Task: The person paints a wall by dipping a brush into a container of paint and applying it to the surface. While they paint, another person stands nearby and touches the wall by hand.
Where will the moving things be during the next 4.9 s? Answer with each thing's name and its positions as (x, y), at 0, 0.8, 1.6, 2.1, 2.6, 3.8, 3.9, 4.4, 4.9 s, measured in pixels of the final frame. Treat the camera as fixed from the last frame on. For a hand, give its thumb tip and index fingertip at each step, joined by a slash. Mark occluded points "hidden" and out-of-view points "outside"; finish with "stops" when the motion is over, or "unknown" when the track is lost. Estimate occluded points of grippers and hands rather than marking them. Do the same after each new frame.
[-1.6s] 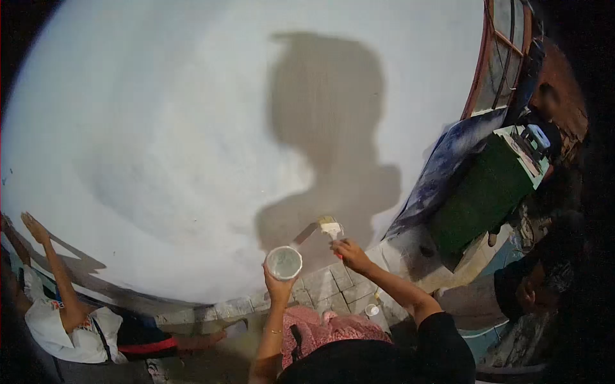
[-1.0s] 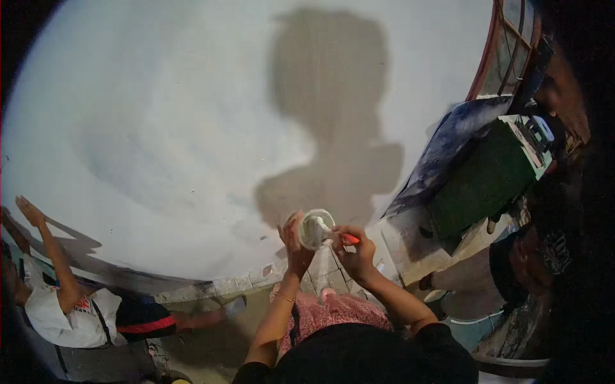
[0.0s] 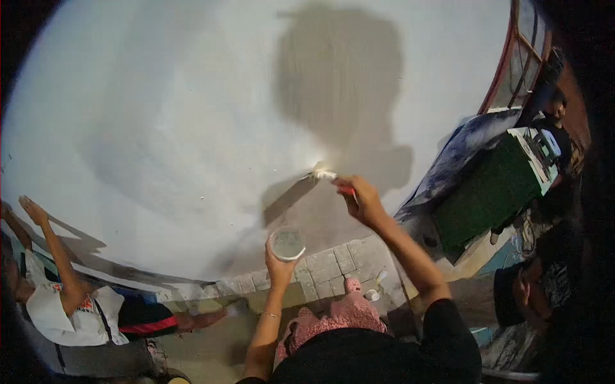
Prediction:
small plastic paint cup: (286, 244) (306, 233) (304, 242) (311, 242) (310, 255) (303, 256) (304, 256) (300, 266) (307, 256)
paintbrush with red-tipped handle: (333, 179) (342, 192) (354, 147) (375, 112) (352, 218) (337, 232) (336, 239) (344, 220) (344, 212)
left hand: (303, 253)/(275, 234) (326, 236)/(291, 227) (322, 244)/(290, 238) (327, 244)/(296, 238) (328, 258)/(295, 250) (314, 260)/(296, 251) (314, 261)/(297, 251) (310, 269)/(294, 262) (318, 261)/(300, 251)
right hand: (342, 187)/(342, 178) (360, 220)/(353, 217) (367, 154)/(360, 146) (384, 157)/(379, 148) (362, 234)/(354, 230) (340, 251)/(338, 248) (339, 255)/(337, 251) (352, 224)/(351, 222) (348, 221)/(347, 223)

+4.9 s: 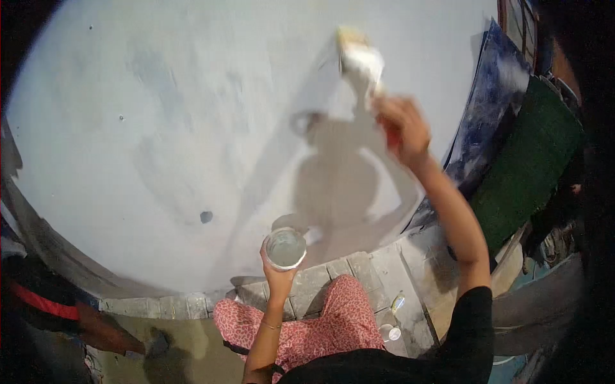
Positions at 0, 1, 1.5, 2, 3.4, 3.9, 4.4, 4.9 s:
small plastic paint cup: (285, 249) (258, 252) (246, 253) (262, 257) (239, 258) (238, 261) stops
paintbrush with red-tipped handle: (368, 82) (314, 174) (291, 215) (263, 254) (236, 218) (238, 220) (230, 206) (227, 198)

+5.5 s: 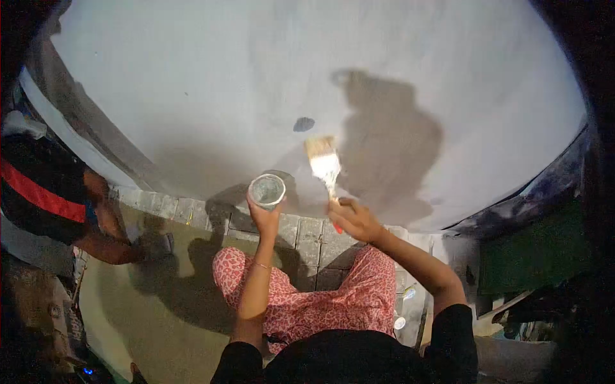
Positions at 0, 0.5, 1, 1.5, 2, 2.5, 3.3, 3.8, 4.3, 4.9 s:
small plastic paint cup: (267, 191) (264, 190) (270, 193) (275, 192) (316, 221) (338, 226) (295, 205) (230, 21) hidden hidden
paintbrush with red-tipped handle: (329, 179) (350, 177) (375, 156) (357, 206) (531, 140) (395, 214) (323, 219) hidden hidden hidden
left hand: (283, 197)/(255, 185) (283, 197)/(250, 186) (290, 201)/(259, 186) (296, 200)/(261, 186) (336, 235)/(300, 207) (353, 241)/(318, 210) (315, 212)/(271, 179) (332, 81)/outside unknown
right hand: (339, 217)/(330, 207) (359, 192)/(355, 182) (370, 212)/(367, 201) (360, 220)/(355, 212) (528, 189)/(542, 180) (392, 252)/(391, 244) (325, 227)/(342, 215) unknown

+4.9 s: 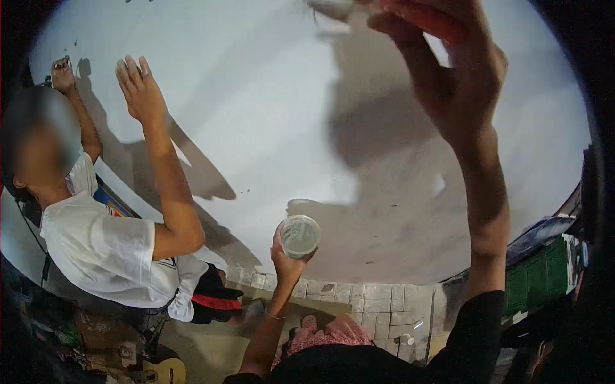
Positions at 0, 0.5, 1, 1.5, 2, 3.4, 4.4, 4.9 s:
small plastic paint cup: (299, 236) (291, 245) (293, 245) (288, 242) (289, 247) (362, 242) (335, 231) (320, 229)
paintbrush with red-tipped handle: (370, 8) (336, 232) (372, 152) (348, 183) (355, 243) (374, 251) (375, 218) (383, 173)
left hand: (317, 249)/(285, 222) (311, 256)/(279, 233) (311, 256)/(283, 236) (307, 254)/(273, 232) (306, 258)/(274, 235) (365, 262)/(351, 230) (350, 247)/(328, 213) (330, 245)/(304, 214)
right hand: (379, 35)/(375, 12) (344, 260)/(335, 253) (374, 171)/(378, 154) (357, 230)/(348, 213) (359, 254)/(357, 245) (377, 260)/(383, 249) (403, 200)/(413, 193) (403, 172)/(419, 160)

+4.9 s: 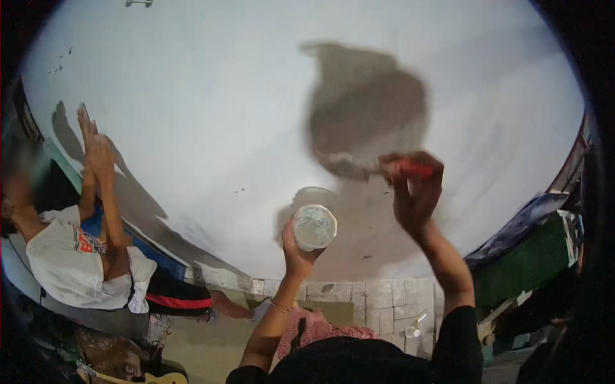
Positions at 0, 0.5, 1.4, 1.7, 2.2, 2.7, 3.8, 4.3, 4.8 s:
small plastic paint cup: (314, 227) (299, 218) (288, 242) (289, 240) (294, 232) (293, 233) (279, 241) stops
paintbrush with red-tipped handle: (370, 170) (326, 16) (332, 186) (346, 62) (342, 194) (300, 232) (296, 222) (307, 212) (316, 200)
left hand: (325, 242)/(297, 213) (313, 231)/(284, 207) (304, 252)/(277, 233) (307, 250)/(277, 231) (307, 242)/(275, 226) (306, 244)/(277, 225) (293, 252)/(262, 234) stops
right hand: (390, 167)/(405, 155) outside (339, 196)/(334, 188) (351, 85)/(350, 68) (349, 199)/(355, 191) (309, 226)/(309, 219) (308, 203)/(310, 196) (318, 182)/(324, 177) (330, 168)/(333, 162)

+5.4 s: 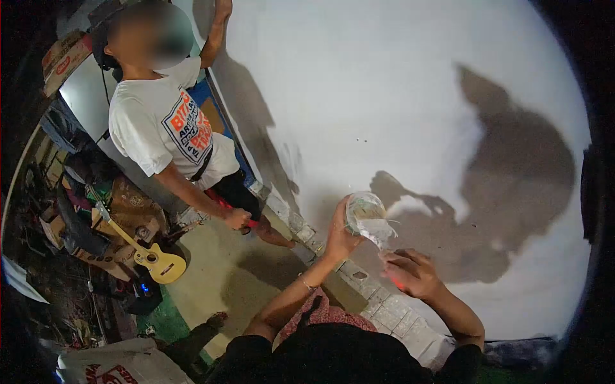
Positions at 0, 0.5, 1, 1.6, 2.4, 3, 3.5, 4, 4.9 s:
small plastic paint cup: (364, 213) (375, 215) (389, 206) (379, 203) (376, 212) (349, 207) (362, 217) (364, 217) (407, 243)
paintbrush with red-tipped handle: (382, 242) (428, 210) (434, 208) (439, 205) (452, 184) (466, 156) (371, 216) (401, 214) (423, 247)
left hand: (376, 236)/(354, 196) (383, 233)/(369, 198) (395, 225)/(382, 188) (384, 221)/(370, 185) (383, 231)/(370, 193) (360, 225)/(339, 187) (364, 235)/(354, 195) (373, 234)/(359, 198) (389, 263)/(399, 218)
right hand: (388, 273)/(389, 264) (437, 226)/(442, 215) unknown

